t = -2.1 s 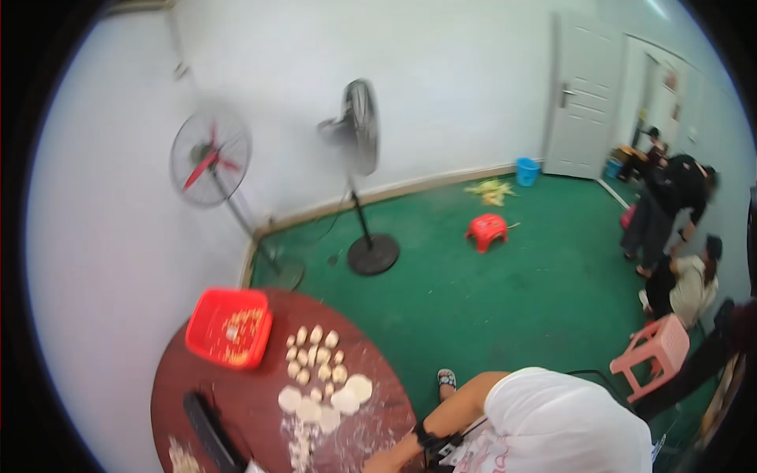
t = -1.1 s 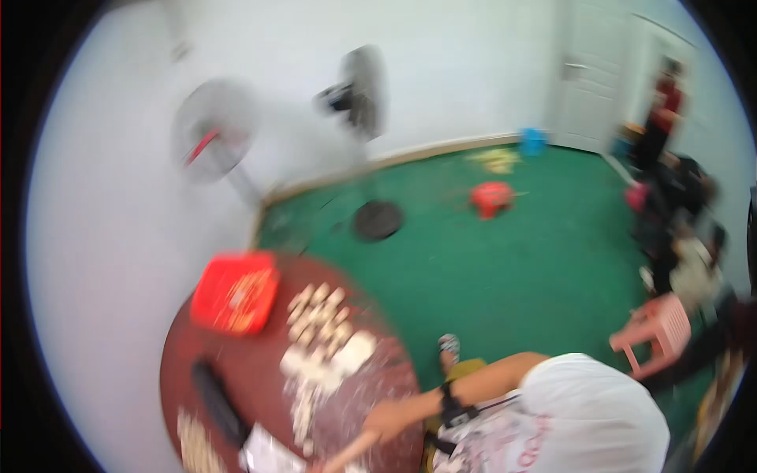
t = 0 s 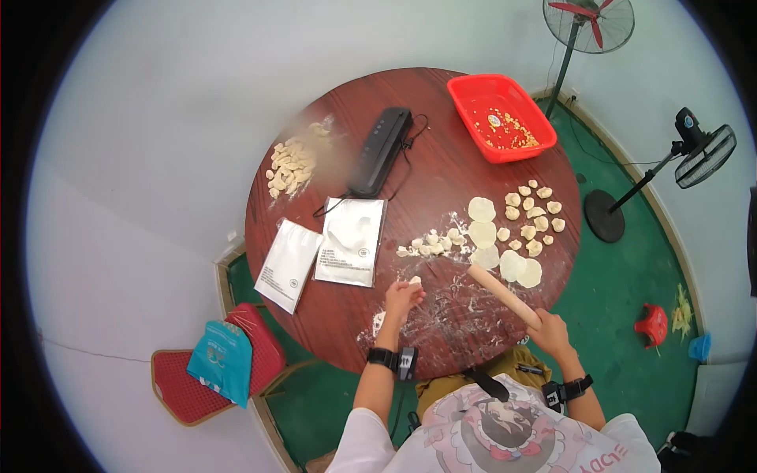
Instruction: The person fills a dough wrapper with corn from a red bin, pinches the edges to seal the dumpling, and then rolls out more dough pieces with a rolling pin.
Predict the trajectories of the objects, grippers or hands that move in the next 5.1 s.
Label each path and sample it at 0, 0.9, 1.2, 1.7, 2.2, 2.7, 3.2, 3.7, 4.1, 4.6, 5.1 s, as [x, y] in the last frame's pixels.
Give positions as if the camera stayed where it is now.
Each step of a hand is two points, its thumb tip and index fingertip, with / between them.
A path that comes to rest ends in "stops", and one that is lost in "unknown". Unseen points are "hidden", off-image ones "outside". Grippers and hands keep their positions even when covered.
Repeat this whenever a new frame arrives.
wooden rolling pin: [509, 298] [491, 308] [501, 294] [517, 283] [526, 282] [526, 285] [520, 292] [526, 287] stops
piece of dumpling dough: [415, 281] [434, 325] [445, 322] [467, 328] [476, 325] [475, 322] [481, 327] [478, 336] [477, 336] [473, 335] [466, 335]
left hand: [416, 284]/[411, 282] [427, 314]/[442, 319] [449, 321]/[455, 317] [467, 321]/[464, 321] [477, 321]/[471, 315] [476, 319]/[471, 312] [484, 324]/[477, 318] [483, 330]/[479, 326] [485, 335]/[480, 328] [478, 336]/[475, 328] [461, 332]/[465, 328]
right hand: [530, 326]/[537, 322] [517, 336]/[522, 329] [530, 319]/[534, 312] [550, 295]/[551, 288] [558, 291]/[558, 283] [557, 293]/[557, 286] [553, 298]/[551, 290] [558, 295]/[558, 287] stops

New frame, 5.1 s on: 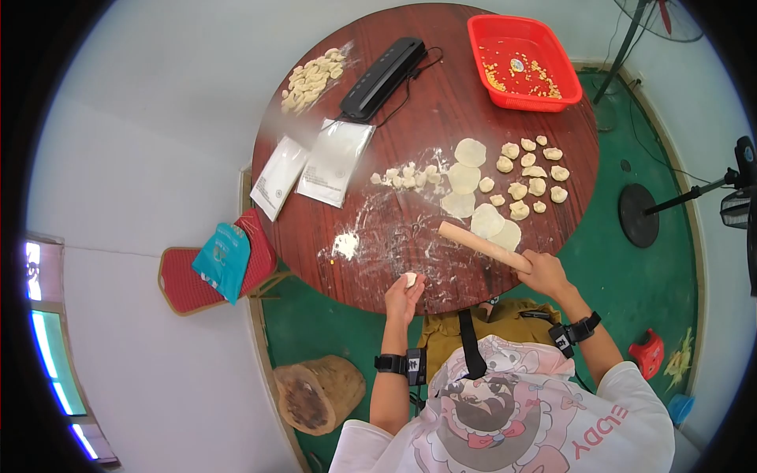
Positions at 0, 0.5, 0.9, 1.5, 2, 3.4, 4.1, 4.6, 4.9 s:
piece of dumpling dough: [409, 279] [396, 280] [412, 282] [400, 276] [428, 260] hidden hidden [436, 270] [435, 276]
left hand: [404, 275]/[412, 272] [392, 269]/[400, 266] [409, 275]/[413, 270] [405, 273]/[405, 267] [446, 284]/[427, 258] [454, 238]/[429, 211] [430, 257]/[424, 240] [434, 268]/[426, 258] [432, 271]/[427, 265]

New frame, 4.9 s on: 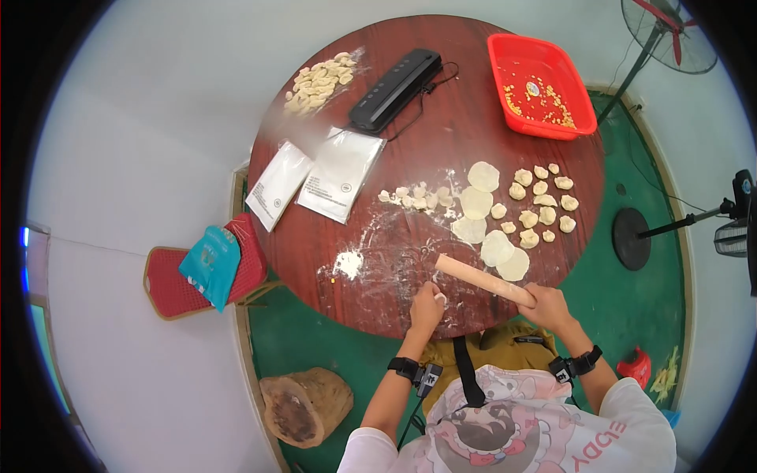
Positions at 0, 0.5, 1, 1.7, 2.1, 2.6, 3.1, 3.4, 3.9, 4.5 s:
wooden rolling pin: [488, 281] [437, 301] [431, 297] [427, 284] [428, 289] [425, 286] [425, 286] [427, 292] [423, 282] [421, 279]
piece of dumpling dough: [440, 300] [429, 287] stops
left hand: [440, 297]/[435, 290] [389, 289]/[376, 278] unknown
right hand: [521, 304]/[526, 296] [478, 306]/[478, 296] [443, 301]/[436, 274] [434, 264]/[419, 239] [432, 273]/[423, 249] [427, 269]/[418, 244] [428, 269]/[421, 243] [432, 282]/[428, 256] unknown

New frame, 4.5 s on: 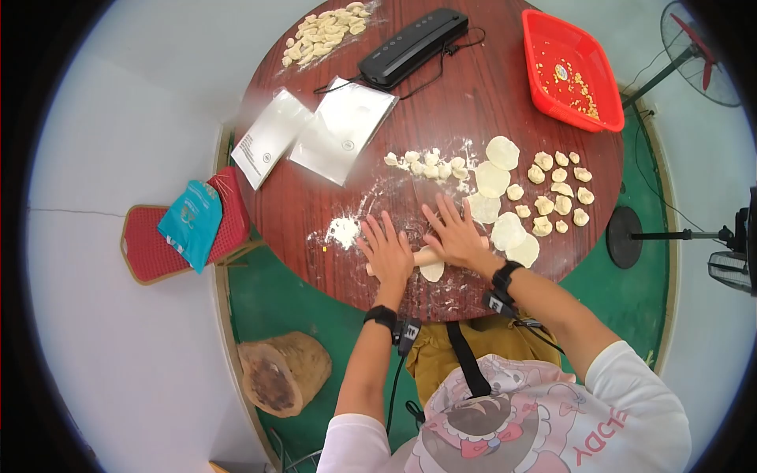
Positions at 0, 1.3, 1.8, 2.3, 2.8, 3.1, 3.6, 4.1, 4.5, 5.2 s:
wooden rolling pin: [427, 257] [425, 251] [434, 280] [480, 313] [513, 307] [525, 298] [535, 296] stops
piece of dumpling dough: [432, 266] [432, 266] [432, 266] [434, 263] [435, 264] [436, 265] [449, 275] [429, 262] [441, 261] [439, 269]
right hand: [428, 237]/[428, 206] [426, 220]/[427, 190] [453, 290]/[453, 263] [496, 309]/[492, 300] [532, 307]/[532, 296] [545, 302]/[548, 291] [554, 303]/[560, 290] [557, 304]/[562, 292] unknown

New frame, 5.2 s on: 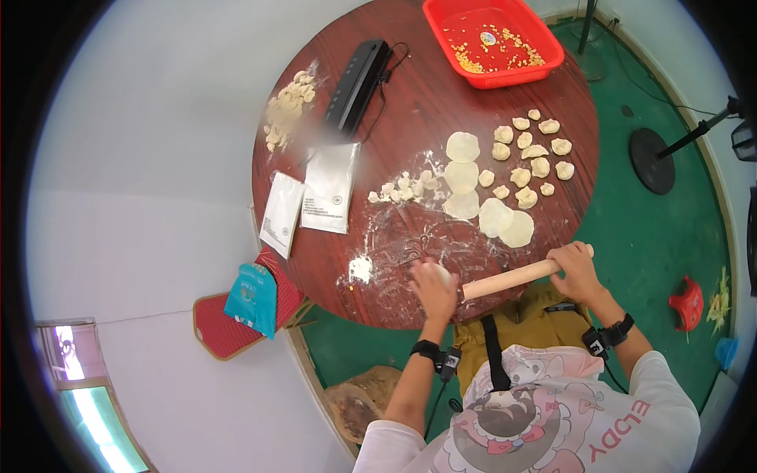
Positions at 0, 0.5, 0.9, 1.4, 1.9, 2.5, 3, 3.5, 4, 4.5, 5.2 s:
wooden rolling pin: [528, 273] [530, 271] [532, 268] [522, 274] [448, 286] [431, 275] [434, 279] [429, 274] [435, 282] [427, 273] [424, 275]
piece of dumpling dough: [444, 274] [464, 279] [469, 285] [439, 275] [433, 276] stops
left hand: [450, 276]/[427, 261] [458, 278]/[450, 264] [464, 278]/[457, 269] [428, 280]/[426, 273] [410, 287]/[396, 281] [412, 279]/[393, 267] [417, 288]/[398, 275] [409, 274]/[390, 260] [419, 289]/[398, 276] [408, 273]/[389, 260] [413, 295]/[403, 283]
right hand: [555, 272]/[552, 259] [557, 270]/[553, 258] [559, 268]/[555, 255] [549, 272]/[543, 259] [467, 280]/[457, 273] [442, 275]/[433, 248] [448, 292]/[436, 260] [438, 281]/[427, 249] [451, 298]/[438, 264] [427, 250]/[419, 225] [451, 269]/[438, 256]

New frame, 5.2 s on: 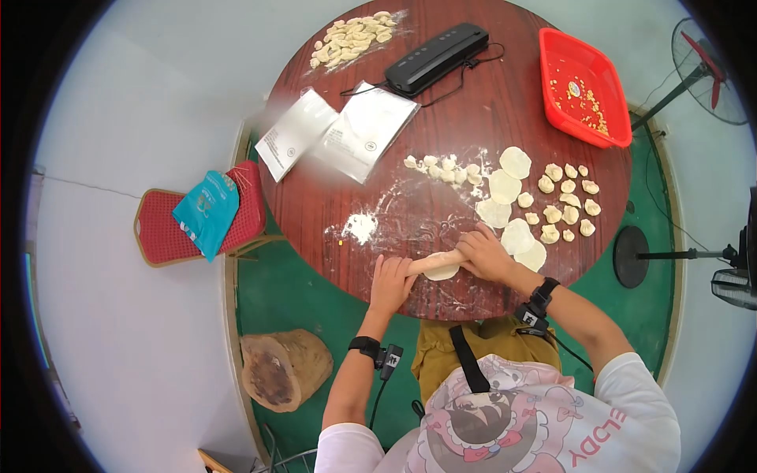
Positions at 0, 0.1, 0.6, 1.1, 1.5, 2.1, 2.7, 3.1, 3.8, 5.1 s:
piece of dumpling dough: [441, 266] [441, 266] [441, 266] [441, 266] [441, 266] [434, 249] [443, 272] [443, 270] [441, 272] [437, 261]
left hand: [415, 277]/[410, 261] [415, 282]/[411, 266] [421, 261]/[402, 238] [416, 241]/[394, 219] [420, 270]/[401, 249] [403, 225]/[382, 205] [432, 285]/[422, 262] [434, 278]/[431, 264] [435, 273]/[434, 265] [454, 301]/[438, 273]
right hand: [464, 266]/[460, 249] [466, 273]/[462, 255] [448, 261]/[452, 230] [447, 235]/[445, 207] [448, 258]/[450, 229] [430, 208]/[435, 181] [462, 263]/[458, 237] [473, 270]/[467, 256] [449, 272]/[446, 266] [448, 244]/[439, 231]

